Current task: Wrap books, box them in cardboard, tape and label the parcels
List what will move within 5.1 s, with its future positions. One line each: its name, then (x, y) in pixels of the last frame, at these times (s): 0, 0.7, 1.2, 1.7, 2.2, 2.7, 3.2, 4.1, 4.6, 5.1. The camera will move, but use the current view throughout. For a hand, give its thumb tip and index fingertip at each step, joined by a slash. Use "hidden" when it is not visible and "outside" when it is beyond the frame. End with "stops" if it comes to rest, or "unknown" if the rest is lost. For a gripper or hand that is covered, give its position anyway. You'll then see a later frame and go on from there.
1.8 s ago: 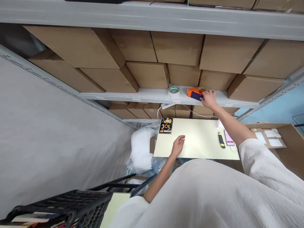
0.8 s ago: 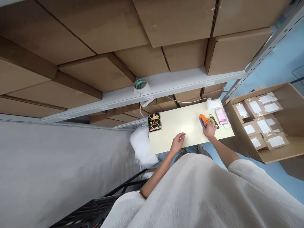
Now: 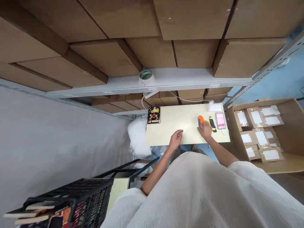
white foam wrapping sheet: hidden hidden hidden (131, 135) (131, 135) (135, 137) (135, 137) (124, 138) (111, 143) (123, 133)
left hand: (182, 133)/(183, 131) (147, 152)/(147, 149) (128, 165)/(128, 161) (122, 151)/(122, 149) (132, 142)/(132, 140) (135, 139)/(135, 137) (136, 139)/(135, 136) (131, 135)/(131, 133) (126, 137)/(125, 133) (131, 139)/(133, 134)
right hand: (198, 128)/(200, 126) (158, 134)/(159, 132) (135, 143)/(137, 142) (129, 130)/(129, 130) (138, 125)/(139, 123) (136, 122)/(135, 118) (136, 123)/(135, 118) (127, 124)/(128, 125) (122, 126)/(121, 125) (148, 125)/(147, 124)

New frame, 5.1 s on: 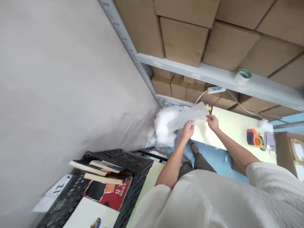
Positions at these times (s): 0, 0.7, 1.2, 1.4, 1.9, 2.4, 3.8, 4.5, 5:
black book with 365 on the cover: (207, 109) (207, 109) (207, 109) (207, 109) (207, 109) (207, 109) (205, 111) (219, 124) (215, 131)
white foam wrapping sheet: (189, 117) (215, 129) (213, 130) (211, 129) (210, 131) (205, 131) (209, 135) stops
left hand: (192, 126)/(194, 121) (212, 137)/(211, 131) (206, 135)/(205, 129) (203, 136)/(204, 132) (202, 136)/(203, 130) (201, 134)/(203, 129) (200, 136)/(204, 127) (202, 134)/(203, 126) (208, 138)/(207, 129)
right hand: (209, 118)/(206, 117) (234, 137)/(230, 135) (227, 140)/(224, 137) (223, 139)/(221, 136) (224, 144)/(222, 140) (222, 135)/(220, 134) (204, 115)/(208, 116) (221, 127)/(222, 129) (218, 136)/(217, 137)

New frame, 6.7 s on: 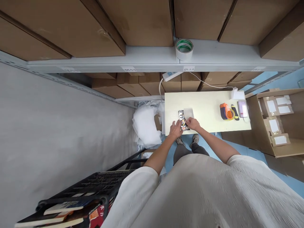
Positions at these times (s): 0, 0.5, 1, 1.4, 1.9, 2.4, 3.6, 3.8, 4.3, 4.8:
black book with 365 on the cover: (186, 119) (186, 119) (186, 119) (186, 119) (196, 117) (204, 116) (191, 117) (191, 117) (191, 117) (199, 114)
white foam wrapping sheet: (186, 120) (184, 120) (184, 120) (184, 120) (194, 117) (201, 116) (189, 117) (189, 117) (190, 117) (197, 115)
left hand: (181, 130)/(182, 120) (178, 127)/(181, 121) (182, 129)/(184, 123) (183, 127)/(184, 123) (195, 124)/(194, 119) (206, 121)/(203, 118) (187, 122)/(184, 119) (185, 123)/(183, 119) (185, 130)/(187, 122) (194, 129)/(197, 121)
right hand: (187, 122)/(188, 123) (184, 121)/(183, 124) (193, 119)/(193, 118) (191, 120)/(193, 120) (201, 118)/(204, 118) (207, 116)/(210, 116) (192, 119)/(192, 118) (196, 119)/(195, 118) (196, 120)/(198, 117) (205, 119)/(205, 117)

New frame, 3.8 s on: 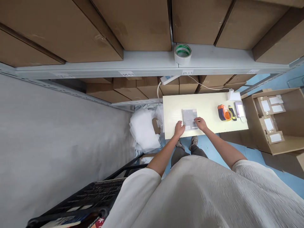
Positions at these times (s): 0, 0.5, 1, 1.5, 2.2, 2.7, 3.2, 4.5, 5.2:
black book with 365 on the cover: (190, 119) (191, 119) (198, 116) (202, 116) stops
white foam wrapping sheet: (189, 119) (189, 119) (196, 117) stops
black and yellow utility knife: (232, 113) (232, 113) (232, 113) (232, 113) (230, 112) (235, 110) (221, 108) (176, 114) (178, 123)
left hand: (184, 126)/(183, 121) (185, 133)/(187, 124) (194, 131)/(196, 123) (197, 127)/(197, 122) (196, 132)/(196, 127) (197, 131)/(197, 128) (190, 130)/(191, 126) (170, 137)/(172, 132) (169, 137)/(172, 133)
right hand: (195, 121)/(195, 120) (196, 122)/(197, 119) (204, 121)/(204, 119) (231, 118)/(230, 116) (232, 116)/(231, 115) (234, 115)/(235, 111) (221, 110)/(219, 110) (177, 115)/(178, 117) (181, 124)/(181, 125)

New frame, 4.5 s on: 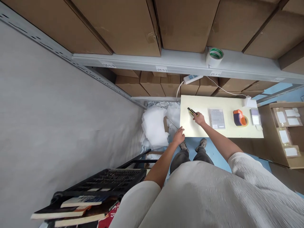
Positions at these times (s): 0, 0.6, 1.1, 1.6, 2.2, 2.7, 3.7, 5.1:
black and yellow utility knife: (192, 113) (194, 122) (196, 133) (206, 124) (225, 116) (237, 101) (263, 66) (269, 68)
left hand: (184, 135)/(185, 130) (183, 134)/(186, 131) (182, 135)/(185, 132) (182, 135)/(184, 132) (188, 132)/(190, 128) (208, 125)/(210, 123) (212, 126)/(213, 122) (214, 127)/(214, 123)
right hand: (194, 114)/(194, 116) (196, 122)/(196, 124) (199, 134)/(200, 137) (206, 126)/(207, 129) (227, 117)/(226, 123) unknown

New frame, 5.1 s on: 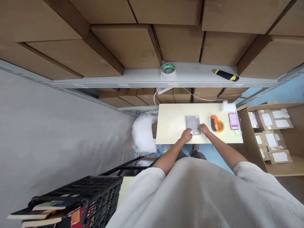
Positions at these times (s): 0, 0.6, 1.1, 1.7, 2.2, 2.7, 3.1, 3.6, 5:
black book with 365 on the cover: (193, 124) (190, 125) (178, 126) (177, 127) (176, 127) (173, 125) (168, 119) (163, 113) (163, 118)
white foam wrapping sheet: (192, 124) (189, 125) (179, 125) (177, 127) (177, 127) (174, 125) (169, 119) (163, 113) (163, 118)
left hand: (191, 134)/(192, 130) (188, 134)/(190, 130) (174, 132)/(175, 128) (169, 131)/(167, 127) (173, 132)/(173, 128) (171, 130)/(169, 124) (166, 126)/(165, 120) (163, 122)/(162, 116) (164, 142)/(163, 136)
right hand: (198, 128)/(199, 126) (197, 125)/(198, 124) (186, 130)/(186, 128) (184, 132)/(185, 129) (184, 133)/(184, 131) (179, 131)/(179, 130) (173, 125)/(174, 124) (168, 120)/(171, 117) (177, 133)/(175, 132)

